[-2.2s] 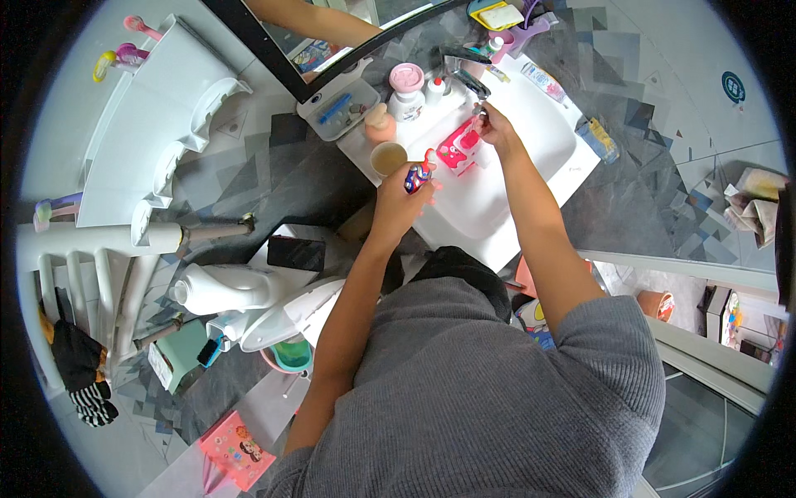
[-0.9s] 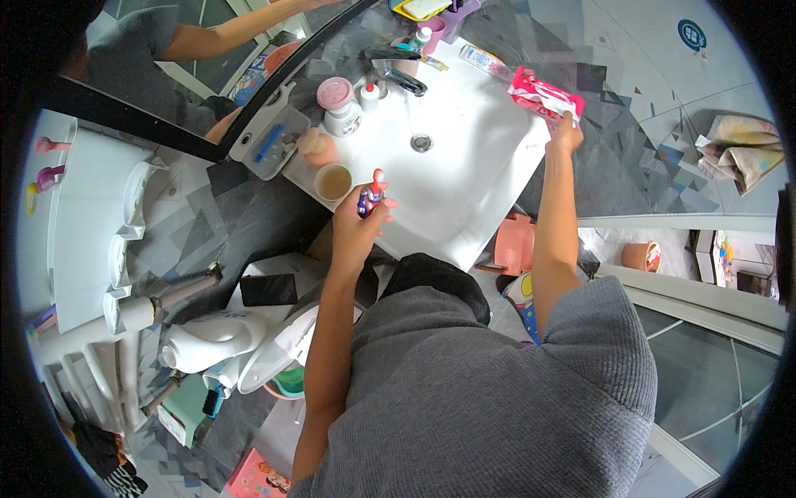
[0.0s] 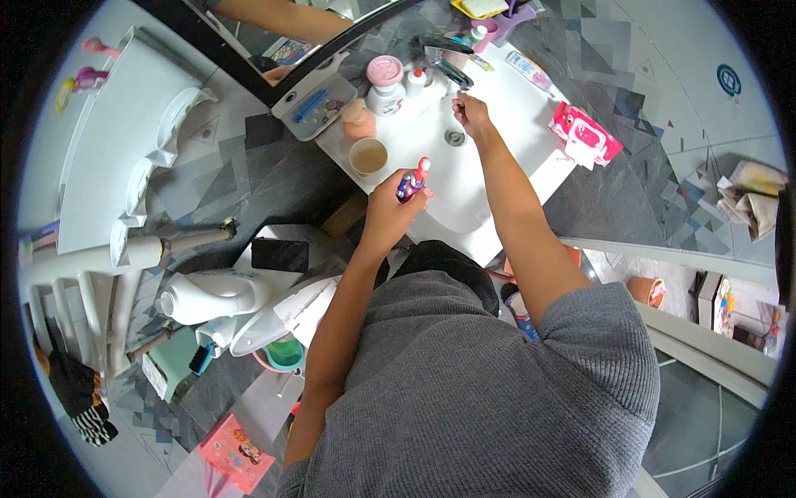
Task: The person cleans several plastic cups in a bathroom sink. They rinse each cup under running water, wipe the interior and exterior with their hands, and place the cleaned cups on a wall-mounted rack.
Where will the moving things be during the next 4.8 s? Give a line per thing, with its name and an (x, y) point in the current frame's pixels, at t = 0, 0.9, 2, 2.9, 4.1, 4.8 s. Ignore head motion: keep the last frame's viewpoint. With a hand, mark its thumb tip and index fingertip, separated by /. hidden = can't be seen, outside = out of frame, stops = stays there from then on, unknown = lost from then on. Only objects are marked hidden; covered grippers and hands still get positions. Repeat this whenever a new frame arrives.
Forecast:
red and purple superhero toothbrush: (412, 183) (413, 181) (413, 179) (399, 160) (382, 163) (393, 167)
silver superhero-head toothbrush cap: (456, 100) (463, 98) (480, 59) (423, 155) (415, 160) (411, 147)
left hand: (425, 191)/(425, 177) (430, 191)/(427, 179) (429, 187)/(429, 175) (423, 164)/(410, 151) (401, 165)/(406, 148) (411, 168)/(397, 132)
right hand: (457, 95)/(457, 95) (465, 87)/(451, 96) (469, 59)/(473, 46) (424, 142)/(413, 154) (424, 149)/(426, 163) (412, 147)/(419, 157)

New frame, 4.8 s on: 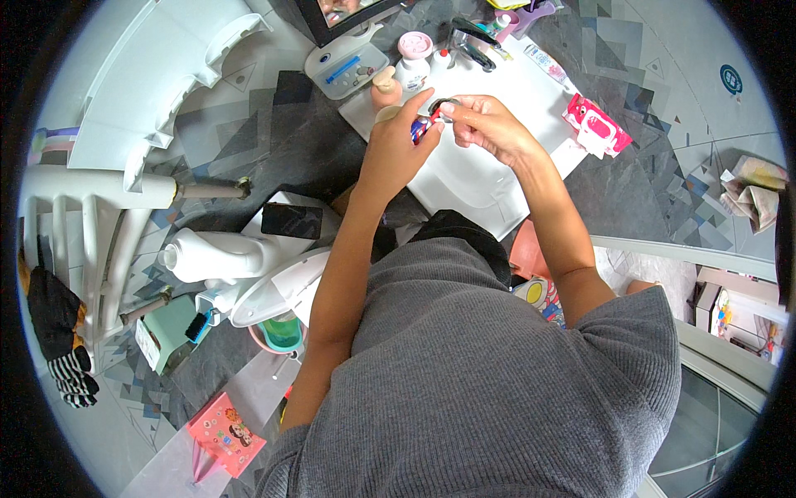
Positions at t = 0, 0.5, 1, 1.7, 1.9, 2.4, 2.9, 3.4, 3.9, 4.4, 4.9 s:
red and purple superhero toothbrush: (423, 127) (425, 129) (425, 129) (418, 119) (419, 118) (406, 86) (309, 42) hidden (149, 8) outside outside
silver superhero-head toothbrush cap: (443, 108) (458, 109) (457, 111) (453, 96) (449, 94) (419, 52) outside hidden hidden hidden outside
left hand: (440, 129)/(429, 95) (452, 131)/(446, 113) (450, 134)/(441, 113) (443, 117)/(438, 102) (444, 117)/(436, 98) (417, 96)/(396, 70) (324, 54)/(270, 35) unknown
right hand: (444, 107)/(449, 119) (436, 104)/(444, 121) (448, 125)/(441, 116) (450, 95)/(442, 97) (446, 90)/(440, 96) (418, 48)/(420, 57) (305, 30)/outside unknown

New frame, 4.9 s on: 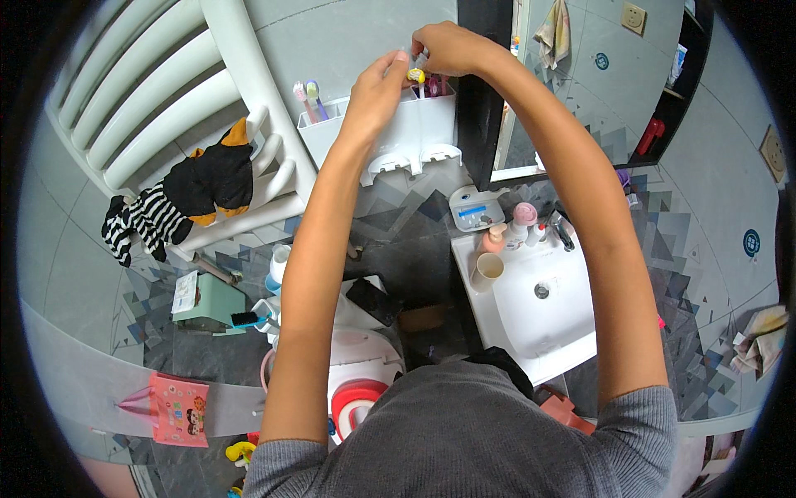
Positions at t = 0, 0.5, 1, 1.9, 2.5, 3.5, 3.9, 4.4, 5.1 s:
cream plastic cup: (488, 270) (488, 270) (495, 266) (516, 268) (557, 275) (560, 265) (557, 275) (560, 270) (466, 234)
left hand: (405, 52)/(404, 58) (413, 98)/(407, 78) (494, 266)/(494, 254) (501, 283)/(507, 264) (559, 236)/(559, 245) (576, 230)/(575, 215) (569, 265)/(574, 245) (550, 292)/(557, 252) (466, 257)/(446, 219)
right hand: (425, 69)/(420, 53) (508, 55)/(500, 42) (506, 275)/(508, 263) (519, 286)/(523, 279) (552, 289)/(558, 285) (556, 270)/(562, 269) (559, 275)/(556, 278) (554, 290)/(544, 284) (465, 264)/(473, 236)

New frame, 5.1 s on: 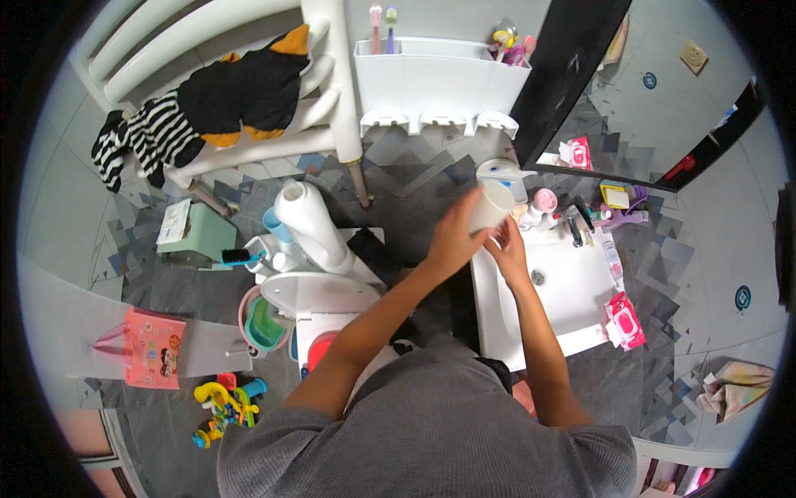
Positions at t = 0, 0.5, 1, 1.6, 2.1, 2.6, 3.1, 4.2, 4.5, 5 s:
cream plastic cup: (491, 208) (397, 99) (385, 85) (384, 104) stops
pink plastic cup: hidden hidden hidden hidden hidden hidden hidden (577, 273) (537, 254) (462, 225)
white and green toothpaste tube: hidden hidden hidden hidden hidden hidden hidden (601, 277) (562, 254) (487, 197)
teal toothpaste tube: hidden hidden hidden hidden hidden hidden hidden (584, 270) (543, 254) (464, 216)
left hand: (488, 231)/(477, 189) (398, 135)/(358, 86) (383, 103)/(351, 60) (411, 156)/(381, 118) (550, 247)/(558, 226) (575, 264)/(581, 248) (576, 266)/(580, 252) (565, 290)/(573, 250) (533, 274)/(536, 228) (468, 246)/(452, 200)
right hand: (481, 237)/(494, 211) (404, 144)/(427, 90) (390, 121)/(415, 74) (417, 156)/(434, 107) (555, 229)/(563, 216) (593, 238)/(596, 230) (583, 238)/(590, 226) (578, 288)/(586, 284) (540, 272)/(548, 266) (478, 219)/(501, 190)

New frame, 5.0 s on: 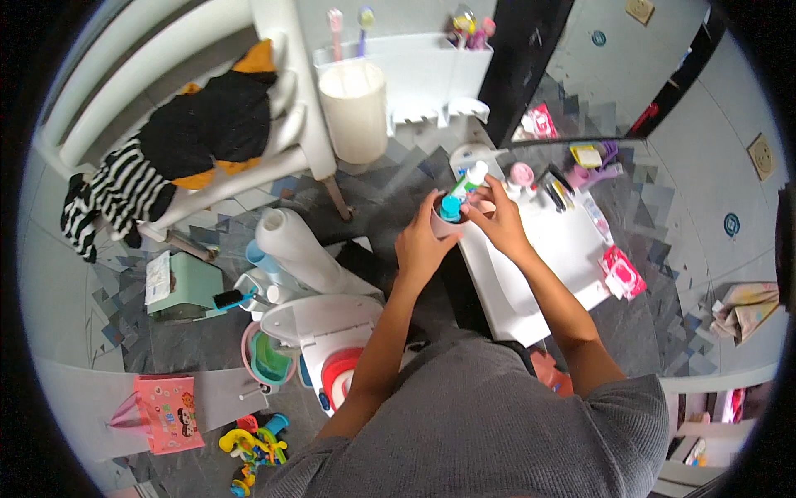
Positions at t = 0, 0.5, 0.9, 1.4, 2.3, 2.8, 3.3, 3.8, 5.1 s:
pink plastic cup: (448, 217) (437, 201) (428, 187) (430, 191) (430, 185) (433, 175) (443, 168) (442, 164) (588, 233)
white and green toothpaste tube: (468, 184) (442, 153) outside (384, 22) (393, 27) stops
teal toothpaste tube: (450, 208) (439, 194) (423, 180) (425, 183) (428, 172) (437, 153) (440, 5) (425, 41) (409, 41)
left hand: (459, 235)/(433, 194) (451, 219)/(417, 174) (445, 205)/(411, 163) (446, 210)/(410, 168) (449, 202)/(411, 157) (453, 195)/(413, 147) (455, 190)/(420, 141) (456, 185)/(419, 137) (568, 247)/(578, 205)
right hand: (464, 208)/(480, 174) (450, 157)/(452, 114) outside (388, 27)/outside (433, 190)/(416, 152) (442, 151)/(436, 126) outside (432, 41)/(429, 26) (570, 244)/(600, 223)

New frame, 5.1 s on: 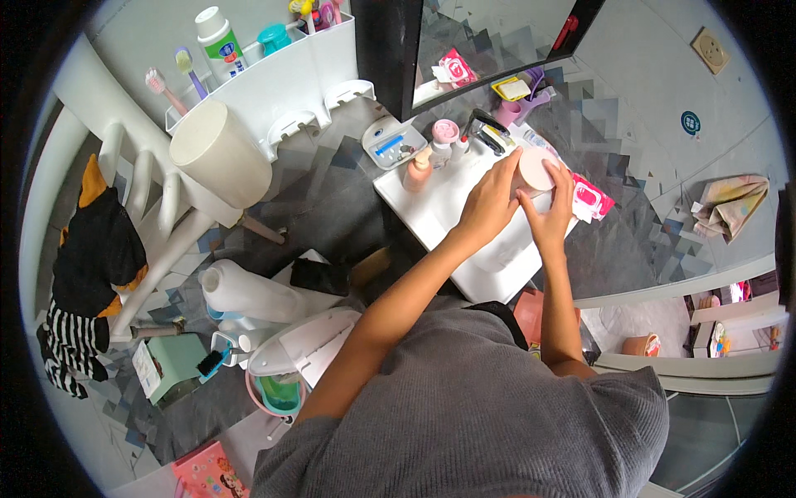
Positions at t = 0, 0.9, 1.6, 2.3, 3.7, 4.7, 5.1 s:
pink plastic cup: (535, 173) (294, 80) (309, 111) stops
white printed toothbrush package: (535, 138) (535, 138) (535, 138) (538, 147) (556, 138) (540, 159) (531, 171)
left hand: (516, 196)/(515, 150) (302, 124)/(232, 89) (361, 172)/(323, 131) (492, 213)/(500, 191) (508, 217)/(518, 197) (501, 215)/(509, 198) (501, 216)/(494, 196)
right hand: (518, 192)/(545, 161) (291, 118)/(298, 48) (364, 152)/(366, 97) (539, 166)/(545, 152) (552, 163)/(567, 145) (505, 132)/(518, 132) (514, 187)/(524, 186)

